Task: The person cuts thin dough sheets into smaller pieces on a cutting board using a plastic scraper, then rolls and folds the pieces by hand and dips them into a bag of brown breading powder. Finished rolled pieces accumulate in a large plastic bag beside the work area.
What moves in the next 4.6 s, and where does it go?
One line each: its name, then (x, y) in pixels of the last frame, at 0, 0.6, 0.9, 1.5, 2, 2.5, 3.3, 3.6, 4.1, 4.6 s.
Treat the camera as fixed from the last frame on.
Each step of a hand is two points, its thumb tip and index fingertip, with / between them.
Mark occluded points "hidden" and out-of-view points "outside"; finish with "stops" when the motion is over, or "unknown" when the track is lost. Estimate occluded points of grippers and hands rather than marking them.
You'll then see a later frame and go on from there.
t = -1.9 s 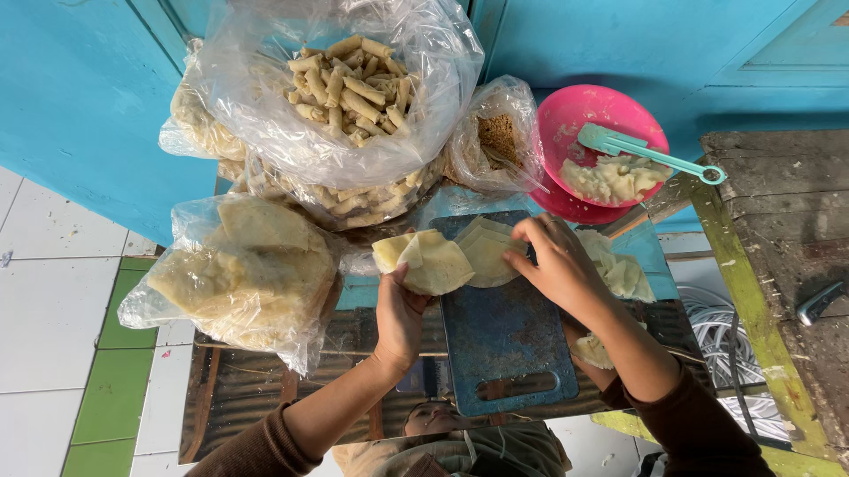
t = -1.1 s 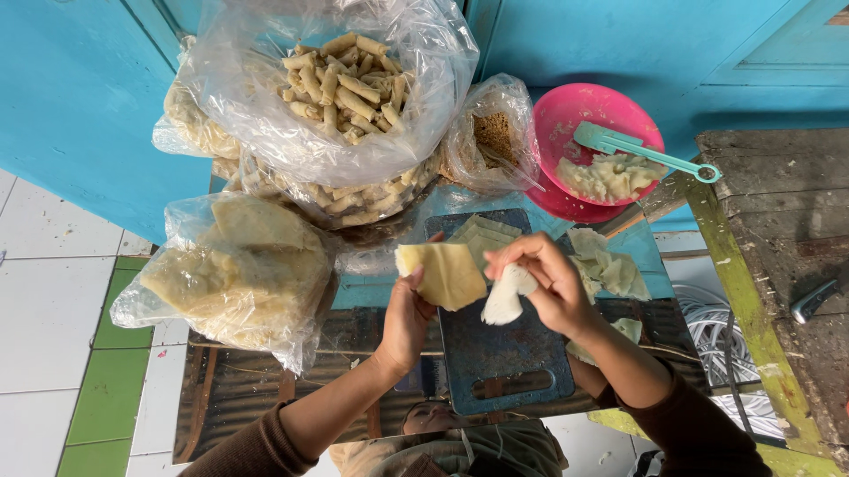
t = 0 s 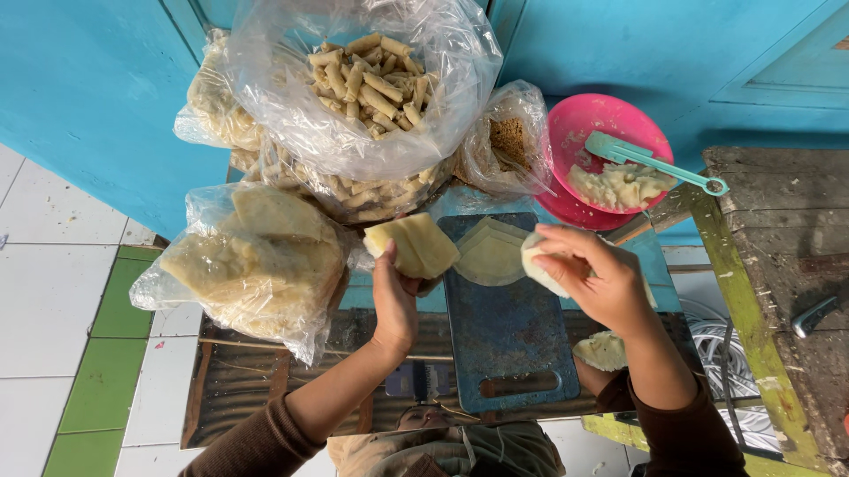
stack of thin dough sheets: (413, 245) (423, 253) (432, 255) (456, 271) (452, 274) (433, 265) (419, 253) (421, 255) (417, 250) (467, 283)
thin dough sheet: (544, 264) (487, 277) (497, 281) (497, 281) (497, 281) (497, 281) hidden hidden hidden hidden
thin dough sheet: hidden hidden hidden hidden (470, 283) (525, 237) (492, 281) (492, 281) (479, 290) hidden
left hand: (388, 246)/(402, 222) (398, 253)/(411, 228) (408, 251)/(422, 223) (433, 287)/(446, 243) (466, 287)/(453, 241) (421, 273)/(421, 239) (409, 263)/(406, 225) (410, 265)/(407, 228) (406, 259)/(401, 222) (444, 291)/(464, 253)
right hand: (544, 264)/(547, 229) (492, 268)/(487, 221) (499, 255)/(503, 224) (465, 304)/(477, 284) (484, 286)/(477, 280) (551, 221)/(540, 211) (496, 303)/(476, 282) (482, 309)/(469, 289) (483, 296)/(484, 278) (475, 315)/(482, 297)

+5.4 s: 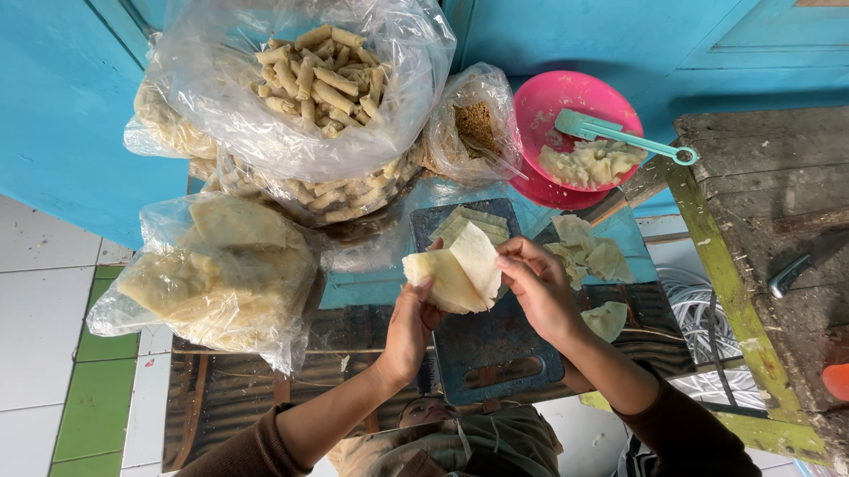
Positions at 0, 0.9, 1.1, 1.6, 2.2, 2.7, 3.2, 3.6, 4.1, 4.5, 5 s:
stack of thin dough sheets: (443, 278) (400, 247) (403, 250) (438, 267) (450, 277) (442, 271) (428, 261) (407, 249) (405, 253) (437, 263) (449, 274)
thin dough sheet: (478, 261) (466, 288) (462, 291) (468, 304) (468, 304) (468, 304) (468, 304) hidden hidden hidden hidden
thin dough sheet: hidden hidden hidden hidden (460, 279) (496, 257) (551, 230) (475, 288) (477, 293) (463, 314) (463, 314)
left hand: (423, 276)/(437, 245) (370, 255)/(387, 221) (373, 254)/(386, 219) (419, 271)/(427, 232) (457, 293)/(455, 248) (423, 275)/(433, 246) (412, 265)/(424, 231) (392, 257)/(394, 219) (390, 262)/(395, 224) (402, 267)/(425, 230) (434, 283)/(446, 242)
right hand: (504, 258)/(496, 255) (494, 302)/(470, 279) (477, 313)/(471, 285) (464, 292)/(468, 280) (472, 283)/(470, 274) (534, 228)/(511, 230) (576, 223)/(571, 213) (483, 298)/(477, 279) (472, 320)/(463, 302) (468, 293)/(469, 279) (455, 289)/(461, 280)

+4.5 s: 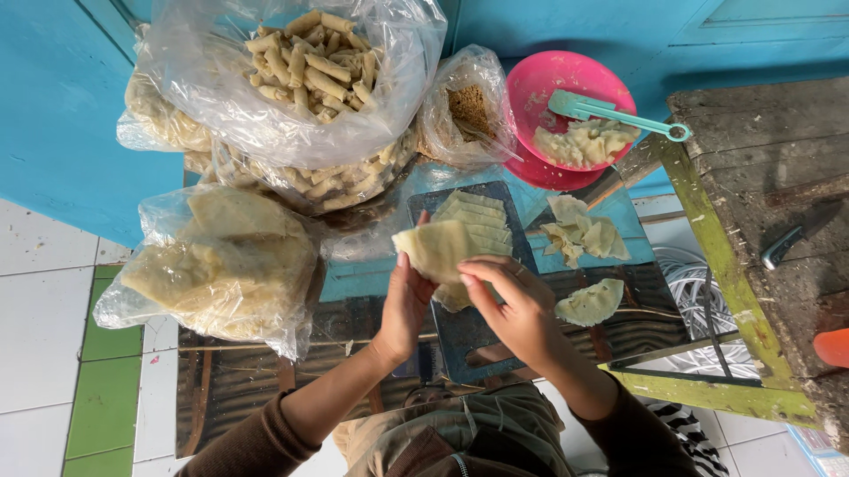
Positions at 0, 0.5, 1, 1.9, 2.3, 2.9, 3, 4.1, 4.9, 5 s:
stack of thin dough sheets: (435, 249) (447, 259) (444, 261) (408, 243) (410, 247) (446, 262) (448, 262) (452, 268) (410, 243) (411, 244)
thin dough sheet: hidden hidden (492, 259) (478, 283) (478, 286) hidden hidden (475, 310) hidden hidden
thin dough sheet: hidden hidden hidden hidden hidden hidden hidden (513, 265) (480, 298) (480, 296)
left hand: (401, 253)/(423, 217) (434, 269)/(444, 228) (416, 260)/(435, 223) (375, 243)/(393, 208) (375, 245)/(395, 211) (421, 272)/(444, 229) (419, 273)/(444, 228) (428, 270)/(445, 228) (382, 247)/(393, 207) (383, 248)/(394, 207)
right hand: (467, 277)/(467, 262) (454, 273)/(460, 264) (515, 251)/(507, 243) (477, 308)/(462, 282) (471, 318)/(459, 292) (444, 290)/(456, 276) (448, 287)/(457, 275) (551, 251)/(532, 240) (493, 302)/(487, 287) (478, 314)/(472, 297)

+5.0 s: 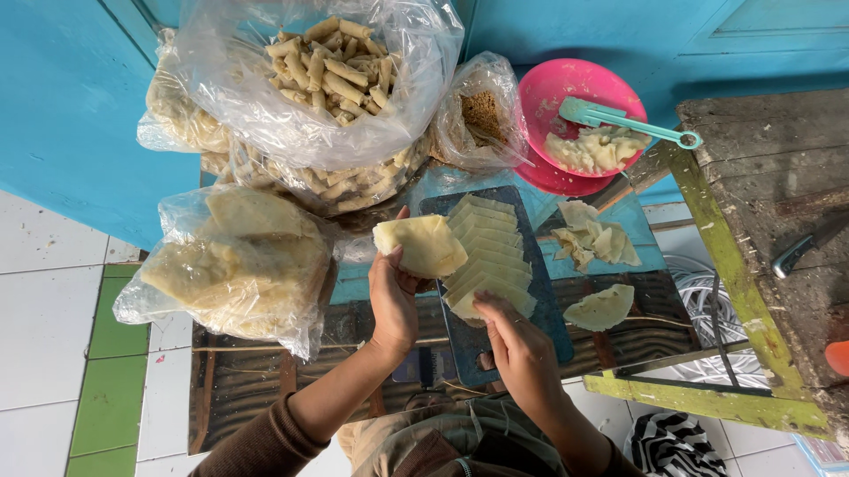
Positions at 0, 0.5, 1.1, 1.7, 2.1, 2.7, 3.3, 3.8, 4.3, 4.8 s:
stack of thin dough sheets: (421, 246) (426, 249) (467, 279) (472, 294) (481, 293) (471, 280) (467, 277) (420, 247) (425, 251) (429, 254)
thin dough sheet: (490, 299) (488, 302) (488, 321) (488, 321) (488, 321) (488, 321) (488, 321) hidden hidden hidden
thin dough sheet: hidden hidden hidden hidden hidden (472, 271) (550, 293) (480, 311) (487, 318) (489, 317)
left hand: (394, 250)/(404, 210) (401, 254)/(412, 214) (444, 276)/(470, 243) (457, 301)/(465, 295) (455, 284)/(479, 263) (465, 275)/(482, 254) (438, 261)/(465, 240) (386, 245)/(404, 212) (394, 248)/(415, 216) (396, 250)/(417, 217)
right hand: (487, 317)/(481, 301) (476, 323)/(474, 300) (540, 264)/(540, 249) (482, 282)/(481, 265) (501, 275)/(500, 262) (497, 285)/(495, 276) (592, 279)/(593, 262) (498, 314)/(496, 303) (527, 314)/(536, 307) (501, 358)/(502, 347)

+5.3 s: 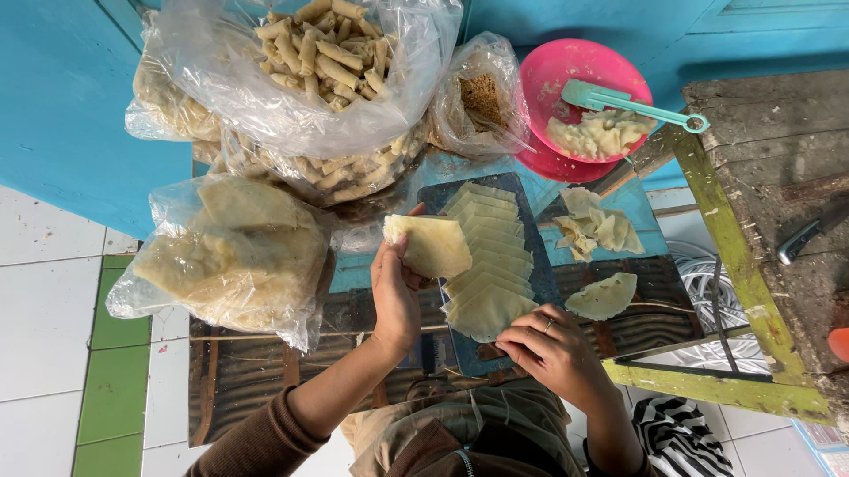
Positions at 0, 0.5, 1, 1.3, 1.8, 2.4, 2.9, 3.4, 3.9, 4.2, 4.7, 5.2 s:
stack of thin dough sheets: (430, 244) (435, 250) (380, 244) (373, 243) (361, 240) stops
mint green plastic spatula: (631, 106) (631, 106) (631, 106) (630, 106) (626, 103) (617, 97) (643, 124) (610, 150) (596, 150) (583, 153) (597, 145) (611, 129)
left hand: (398, 241)/(420, 209) (422, 233)/(413, 198) (360, 212)/(377, 162) (392, 213)/(388, 183) (420, 228)/(425, 209) (430, 259)/(443, 241) (428, 250)/(442, 235) (436, 256)/(449, 242) (438, 259)/(452, 243) (427, 254)/(443, 238) (419, 253)/(432, 236) (441, 267)/(458, 250)
right hand: (502, 349)/(504, 340) (523, 325)/(535, 311) (646, 236)/(658, 225) (689, 90)/(693, 78) (634, 114)/(656, 98) (643, 126)/(649, 121) (670, 164)/(670, 147) (623, 201)/(621, 175) (612, 204)/(609, 177) (601, 207)/(600, 177) (620, 204)/(620, 175) (627, 190)/(630, 161)

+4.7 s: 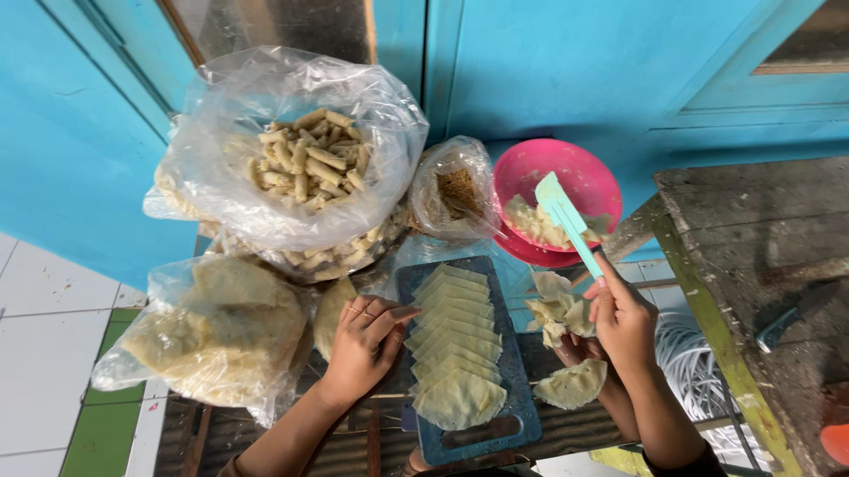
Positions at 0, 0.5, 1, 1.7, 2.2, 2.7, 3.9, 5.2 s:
mint green plastic spatula: (570, 228) (582, 214) (565, 229) (549, 228) (559, 223) (496, 375) (512, 337) (499, 354)
left hand: (402, 325)/(414, 310) (422, 340)/(437, 324) (419, 328)/(431, 314) (418, 326)/(430, 310) (425, 328)/(435, 312) (456, 394)/(418, 282) (456, 391)/(421, 285) (463, 394)/(426, 291)
right hand: (600, 282)/(598, 254) (606, 267)/(606, 241) (577, 269)/(576, 245) (551, 270)/(555, 240) (584, 281)/(584, 248) (563, 425)/(543, 392) (573, 349)/(566, 342) (530, 355)/(533, 344)

